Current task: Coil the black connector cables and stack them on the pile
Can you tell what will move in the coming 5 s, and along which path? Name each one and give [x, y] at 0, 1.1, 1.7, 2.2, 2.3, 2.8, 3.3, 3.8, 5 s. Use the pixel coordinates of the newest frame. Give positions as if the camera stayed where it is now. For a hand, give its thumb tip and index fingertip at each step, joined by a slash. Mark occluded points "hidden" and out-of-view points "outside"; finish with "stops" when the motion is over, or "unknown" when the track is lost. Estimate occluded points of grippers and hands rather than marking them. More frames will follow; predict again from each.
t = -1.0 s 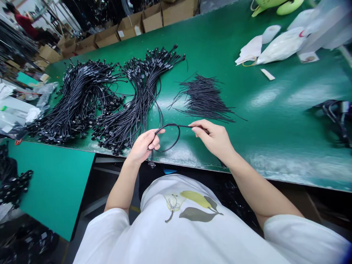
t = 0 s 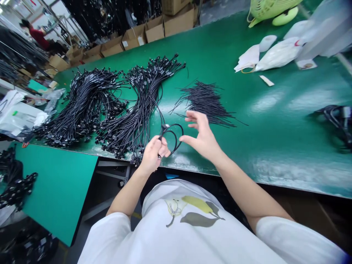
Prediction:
black connector cable: [171, 137] [180, 150] [182, 152] [185, 151] [185, 151] [166, 138] [165, 132] [179, 154] [193, 161]
left hand: [161, 139]/[166, 146] [181, 152]/[186, 161] [183, 143]/[190, 156] [187, 147]/[192, 154] [188, 147]/[193, 154] [166, 130]/[167, 132] [169, 134]/[172, 135] [176, 157]/[181, 157] [197, 162]/[189, 171]
right hand: [175, 139]/[179, 128] [181, 128]/[174, 134] [181, 120]/[179, 129] [182, 118]/[181, 127] [183, 118]/[181, 128] [174, 143]/[176, 134] [173, 150]/[168, 146] [186, 153]/[191, 151] [194, 165]/[197, 166]

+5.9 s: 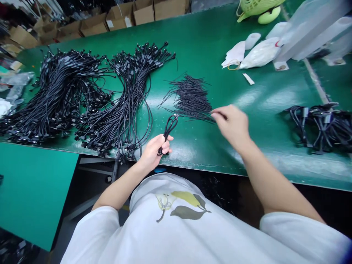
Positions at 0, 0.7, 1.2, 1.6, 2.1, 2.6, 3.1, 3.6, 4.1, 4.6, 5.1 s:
black connector cable: [167, 132] [164, 134] [162, 148] [168, 146] [168, 137] [165, 141] [168, 137] [172, 139] [180, 142] [175, 148] [177, 150]
black twist tie: [219, 114] [166, 143] [167, 141] [169, 139] [170, 137] [167, 141] [166, 143] [169, 145] [171, 147] [174, 150] [176, 152]
left hand: [166, 136]/[171, 138] [162, 139]/[166, 141] [169, 147]/[165, 151] [171, 142]/[172, 145] [166, 147]/[175, 151] [169, 149]/[171, 157] [165, 145]/[170, 135] [172, 150]/[174, 152] [173, 151]/[174, 146] [170, 147]/[179, 146] [176, 152]/[178, 163]
right hand: [208, 116]/[206, 118] [168, 144]/[168, 147] [168, 148]/[167, 146] [173, 141]/[176, 144] [171, 134]/[173, 140] [168, 141]/[172, 149] [167, 142]/[173, 152] [170, 136]/[168, 133] [163, 144]/[173, 138] [181, 128]/[179, 134] [180, 125]/[181, 127]

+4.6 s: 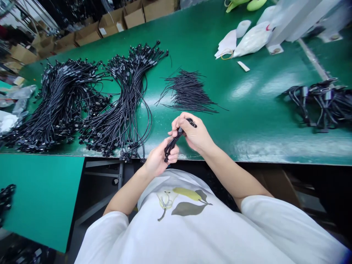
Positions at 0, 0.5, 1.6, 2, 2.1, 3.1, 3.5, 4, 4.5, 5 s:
black connector cable: [176, 139] [178, 140] [157, 124] [157, 133] [157, 136] [153, 138] [162, 140] [167, 134] [166, 133] [163, 127]
black twist tie: [175, 141] [178, 143] [159, 128] [159, 134] [158, 137] [156, 138] [164, 142] hidden hidden hidden
left hand: [171, 139]/[180, 138] [177, 143]/[181, 154] [157, 125]/[167, 121] [149, 120]/[157, 124] [147, 120]/[154, 124] [135, 114]/[135, 115] [151, 135]/[158, 133] [170, 139]/[170, 132] [168, 140]/[167, 128] [164, 135]/[161, 123]
right hand: [179, 118]/[179, 125] [178, 115]/[180, 119] [165, 141]/[161, 137] [167, 145]/[166, 145] [166, 146]/[167, 146] [160, 163]/[168, 163] [166, 157]/[169, 160] [162, 136]/[161, 115] [171, 128]/[165, 124] [167, 125]/[160, 118]

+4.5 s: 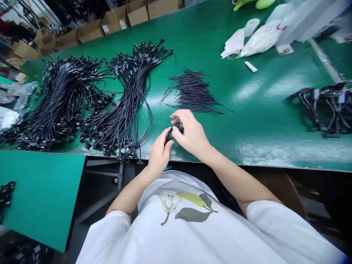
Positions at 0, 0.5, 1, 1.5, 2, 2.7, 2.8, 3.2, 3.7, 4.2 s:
black connector cable: [171, 134] [168, 128] [165, 131] [164, 130] [165, 136] [175, 142] [178, 140] [189, 144] [273, 114] [297, 107]
left hand: [172, 141]/[171, 129] [167, 136]/[165, 123] [164, 136]/[167, 135] [163, 131]/[168, 135] [164, 135]/[171, 135] [172, 138]/[184, 149] [176, 139]/[185, 151] [186, 138]/[186, 155] [185, 144]/[185, 142] [147, 136]/[147, 134]
right hand: [176, 129]/[169, 125] [171, 125]/[164, 118] [168, 126]/[160, 123] [170, 125]/[167, 122] [172, 121]/[167, 118] [180, 122]/[176, 128] [183, 118]/[182, 125] [197, 112]/[191, 118] [263, 111]/[266, 104] [270, 123]/[268, 114]

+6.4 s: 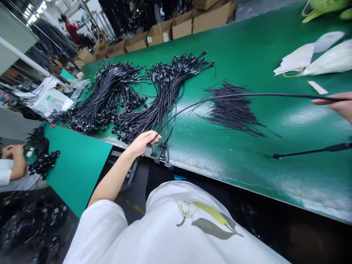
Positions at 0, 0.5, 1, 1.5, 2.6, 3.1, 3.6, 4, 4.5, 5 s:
black connector cable: [237, 95] [259, 112] [199, 110] [196, 139] [190, 133] [200, 147] [201, 152] [206, 145] [203, 162] [211, 139]
black twist tie: [276, 130] [276, 130] [276, 130] [276, 130] [276, 130] [276, 130] [276, 130] [276, 130] [280, 135] [283, 139]
left hand: [157, 133]/[158, 137] [165, 154]/[161, 153] [169, 136]/[165, 138] [169, 141]/[177, 146] [184, 135]/[190, 145] [197, 152]/[193, 161] [197, 145]/[201, 160] [201, 148]/[199, 156] [201, 165]/[200, 170] [206, 144]/[202, 151]

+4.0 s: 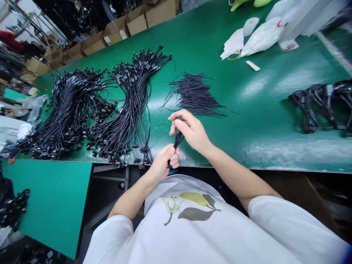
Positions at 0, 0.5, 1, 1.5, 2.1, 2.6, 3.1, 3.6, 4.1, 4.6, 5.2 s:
black connector cable: [177, 144] [180, 159] [179, 137] [187, 135] [173, 140] [174, 140] [169, 136] [176, 136] [174, 141] [184, 139] outside
black twist tie: [232, 111] [236, 116] [238, 118] [193, 139] hidden hidden hidden [178, 137] [174, 142] hidden hidden
left hand: [175, 146]/[176, 153] [181, 160]/[182, 165] [179, 140]/[179, 147] [188, 138]/[191, 136] [174, 141]/[178, 144] [176, 142]/[178, 144] [162, 127]/[171, 137] [172, 144]/[177, 157] [173, 141]/[178, 137] [189, 144]/[188, 141] [153, 148]/[151, 143]
right hand: [174, 124]/[171, 124] [184, 160]/[186, 159] [244, 114]/[249, 117] [196, 141]/[192, 142] [179, 143]/[177, 141] [178, 141]/[180, 141] [173, 133]/[176, 140] [178, 136]/[181, 143] [177, 140]/[178, 146] [188, 146]/[183, 143] [336, 106]/[338, 103]

